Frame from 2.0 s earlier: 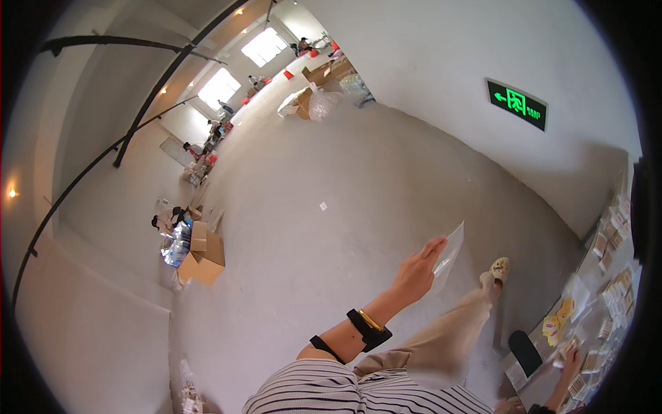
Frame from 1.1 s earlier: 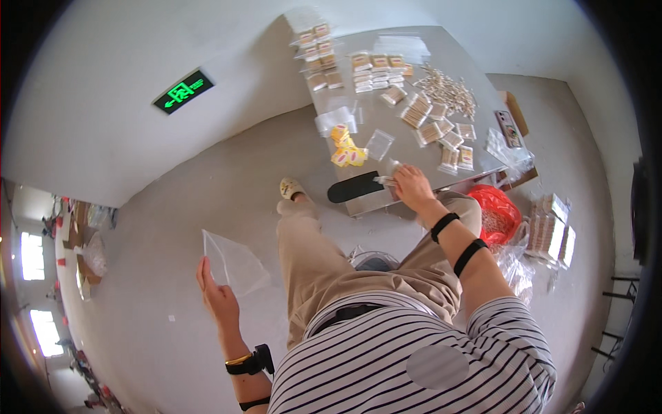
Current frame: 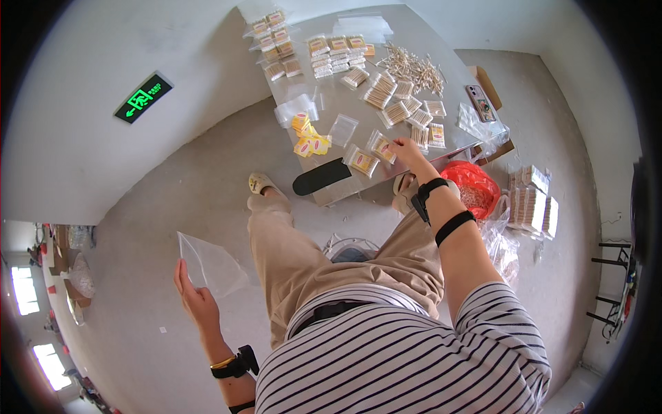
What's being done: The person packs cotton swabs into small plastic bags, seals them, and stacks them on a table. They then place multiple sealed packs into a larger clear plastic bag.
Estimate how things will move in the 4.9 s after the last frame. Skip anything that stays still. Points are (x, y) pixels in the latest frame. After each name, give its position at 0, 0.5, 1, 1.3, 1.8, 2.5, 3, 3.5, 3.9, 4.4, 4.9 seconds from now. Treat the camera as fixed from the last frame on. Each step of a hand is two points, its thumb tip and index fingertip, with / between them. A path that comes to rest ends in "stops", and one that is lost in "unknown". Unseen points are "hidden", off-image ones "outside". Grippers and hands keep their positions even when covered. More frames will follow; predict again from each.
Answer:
large clear zip bag: (210, 265) (213, 262) (214, 259) (215, 259) (210, 245) (267, 206) (313, 211) (340, 221) (303, 223) (267, 210) (263, 206)
small pack of cotton swabs: (383, 148) (373, 148) (374, 147) (368, 143) (367, 143) (373, 145) stops
left hand: (195, 291)/(182, 260) (197, 289)/(184, 257) (198, 285)/(186, 254) (199, 285)/(187, 254) (202, 273)/(190, 240) (275, 225)/(277, 191) (341, 260)/(344, 229) (271, 196)/(272, 170) (229, 204)/(245, 189) (207, 219)/(225, 209) (212, 216)/(231, 207)
right hand: (384, 148)/(388, 146) (377, 148)/(383, 139) (384, 146)/(387, 139) (365, 162)/(368, 155) (366, 153)/(369, 148) (298, 229)/(294, 226) (278, 225)/(267, 163) (298, 251)/(272, 187) (360, 241)/(330, 230) (364, 172)/(366, 152) (363, 179)/(363, 161)

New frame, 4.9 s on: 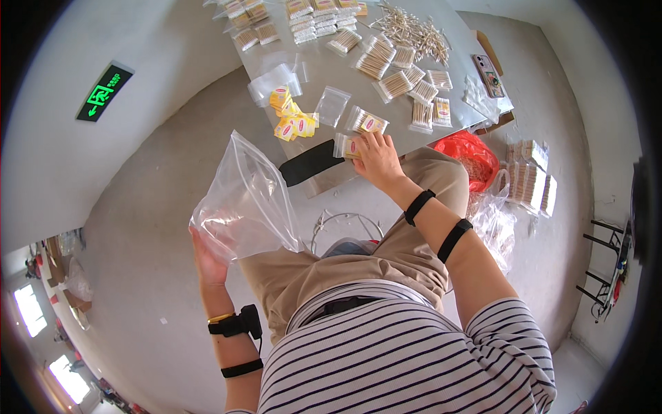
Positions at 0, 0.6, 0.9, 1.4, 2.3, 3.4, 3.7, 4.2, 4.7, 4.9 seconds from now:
large clear zip bag: (244, 204) (284, 209) (299, 231) (285, 220) (323, 228) (338, 183) (349, 180) (352, 217) (361, 217) (364, 216)
small pack of cotton swabs: (350, 148) (350, 195) (367, 220) (288, 218) (294, 215) (283, 121) (286, 141) (271, 209) (287, 214) (291, 214)
left hand: (189, 227)/(209, 209) (199, 216)/(214, 187) (209, 228)/(211, 189) (197, 221)/(229, 180) (308, 256)/(296, 210) (409, 268)/(435, 244) (239, 217)/(225, 148) (233, 164)/(293, 160) (236, 179)/(299, 170) (238, 182)/(305, 168)
right hand: (357, 160)/(356, 140) (357, 208)/(356, 188) (356, 240)/(352, 228) (324, 218)/(313, 202) (311, 239)/(289, 210) (283, 139)/(286, 128) (292, 163)/(291, 147) (292, 226)/(271, 196) (303, 227)/(290, 206) (306, 222)/(298, 202)

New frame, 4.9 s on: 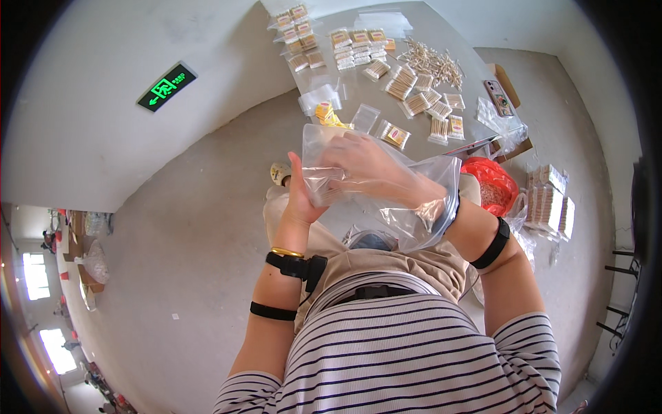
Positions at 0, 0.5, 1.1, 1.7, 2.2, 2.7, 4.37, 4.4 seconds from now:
large clear zip bag: (381, 186) (352, 177) (309, 165) (327, 156) (369, 171) (388, 177) (349, 160) (356, 158)
small pack of cotton swabs: (323, 184) (312, 184) (302, 175) (294, 184) (309, 183) (331, 191) (308, 190) (314, 188)
small pack of cotton swabs: (393, 135) (393, 135) (390, 136) (407, 127) (376, 166) (338, 163) (300, 159) (306, 156)
left hand: (285, 153)/(337, 149) (267, 160)/(315, 146) (279, 164)/(302, 156) (263, 164)/(299, 154) (262, 151)/(316, 137) (292, 151)/(344, 147) (273, 154)/(319, 132) (274, 152)/(320, 131)
right hand: (334, 184)/(330, 168) (368, 203)/(336, 176) (393, 146)/(395, 127) (417, 134)/(402, 131) (390, 177)/(381, 158) (356, 171)/(339, 148) (411, 168)/(406, 150) (411, 168)/(406, 154)

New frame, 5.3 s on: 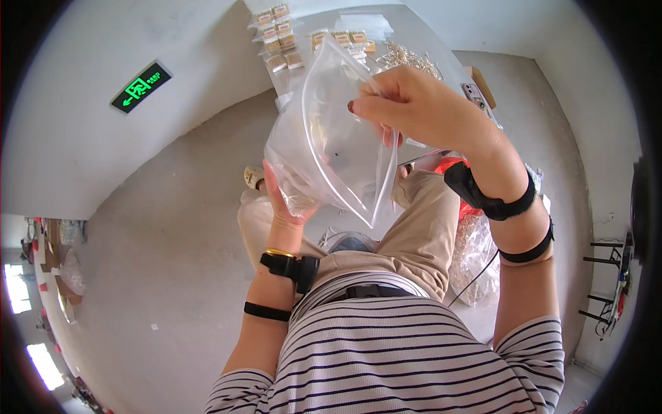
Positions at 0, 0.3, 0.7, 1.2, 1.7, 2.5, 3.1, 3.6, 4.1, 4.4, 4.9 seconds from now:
large clear zip bag: (329, 140) (330, 146) (313, 137) (315, 134) (344, 123) (371, 159) (361, 163) (356, 173) (355, 174) (351, 172) (343, 154)
small pack of cotton swabs: (298, 197) (307, 195) (302, 195) (306, 190) (304, 174) (322, 190) (317, 198) (313, 204) (310, 204) (308, 203) (308, 196)
small pack of cotton swabs: hidden hidden (308, 151) (295, 148) (282, 144) (314, 158) (306, 163) (305, 166) (303, 168) (299, 167) (295, 169)
left hand: (257, 161)/(305, 140) (265, 156)/(313, 138) (270, 163)/(314, 141) (266, 157)/(303, 133) (270, 147)/(295, 128) (279, 144)/(331, 141) (272, 155)/(320, 141) (285, 168)/(317, 153) (282, 165)/(315, 154) (279, 164)/(315, 155) (277, 159)/(312, 156)
right hand: (357, 109)/(387, 131) (344, 118)/(373, 133) (312, 92)/(342, 115) (306, 86)/(334, 107) (400, 113)/(395, 110) (343, 161)/(335, 154) (338, 175)/(315, 155) (333, 183)/(326, 172) (328, 184)/(320, 171) (332, 175)/(309, 141) (364, 134)/(347, 133)

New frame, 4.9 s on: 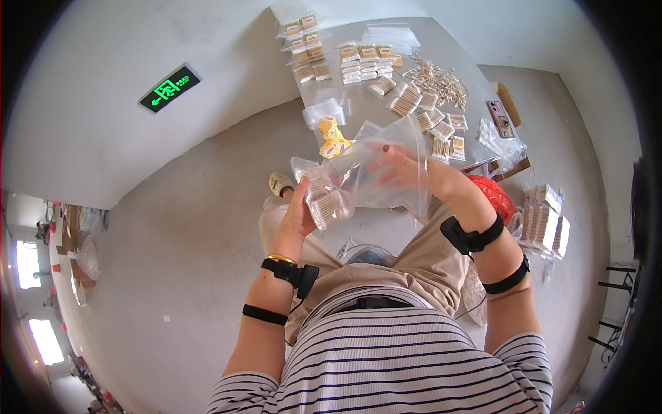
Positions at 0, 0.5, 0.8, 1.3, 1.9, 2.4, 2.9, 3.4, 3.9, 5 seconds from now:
large clear zip bag: (364, 171) (360, 161) (365, 164) (366, 174) (294, 178) (270, 181) (271, 199) (269, 204) (268, 198) (292, 188)
small pack of cotton swabs: (328, 210) (327, 206) (324, 209) (322, 214) (273, 225) (257, 221) (255, 233) (254, 236) (251, 234) (269, 237)
small pack of cotton swabs: (317, 182) (312, 179) (312, 182) (310, 189) (258, 206) hidden hidden hidden hidden (253, 215)
small pack of cotton swabs: (322, 71) (322, 71) (322, 71) (322, 71) (322, 71) (322, 71) (326, 69) (316, 68) (313, 77) (387, 155)
small pack of cotton swabs: (304, 73) (304, 73) (304, 73) (304, 73) (304, 73) (304, 73) (304, 73) (300, 71) (303, 76) (383, 152)
left hand: (299, 172)/(334, 171) (291, 171)/(328, 165) (285, 175)/(330, 169) (286, 182)/(326, 177) (233, 209)/(266, 192) (219, 215)/(245, 195) (219, 225)/(243, 207) (219, 227)/(242, 210) (215, 225)/(237, 206) (226, 214)/(259, 199)
right hand: (384, 153)/(368, 150) (420, 196)/(417, 178) (438, 201)/(435, 197) (444, 164)/(429, 159) (400, 164)/(397, 162) (321, 91)/(327, 81) (325, 81)/(326, 71) (306, 79)/(309, 65) (310, 85)/(312, 81) (385, 171)/(389, 141)

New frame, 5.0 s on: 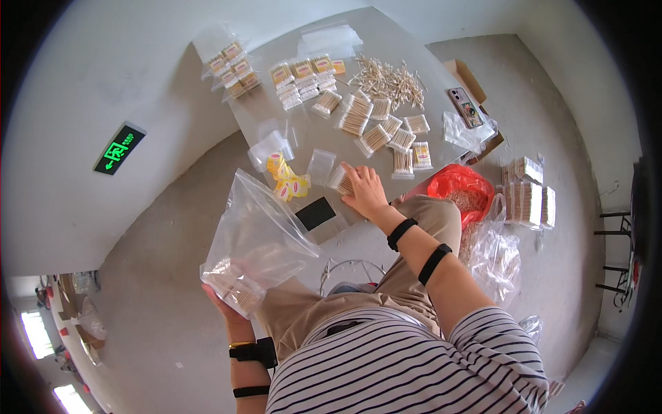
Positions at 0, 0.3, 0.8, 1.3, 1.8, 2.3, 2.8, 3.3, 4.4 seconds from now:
large clear zip bag: (253, 242) (256, 241) (252, 247) (250, 248) (252, 247) (253, 255) (249, 263) (253, 262) (267, 251)
small pack of cotton swabs: (244, 296) (243, 295) (241, 302) (239, 301) (242, 300) (243, 310) (241, 315) (244, 317) (253, 301)
small pack of cotton swabs: (223, 278) (223, 276) (219, 281) (218, 280) (220, 281) (220, 293) (219, 298) (221, 301) (233, 283)
small pack of cotton swabs: (340, 180) (343, 180) (342, 184) (347, 185) (352, 196) (352, 196) (352, 196) (352, 196) (347, 183)
left hand: (198, 285)/(224, 260) (198, 284)/(224, 260) (195, 290)/(220, 265) (194, 291)/(219, 264) (195, 291)/(219, 265) (195, 308)/(220, 282) (193, 320)/(216, 291) (196, 311)/(223, 285) (212, 288)/(236, 269)
right hand: (347, 197)/(344, 165) (352, 196)/(354, 167) (346, 197)/(353, 168) (358, 193)/(364, 173) (357, 180)/(355, 161) outside outside outside (352, 193)/(359, 164)

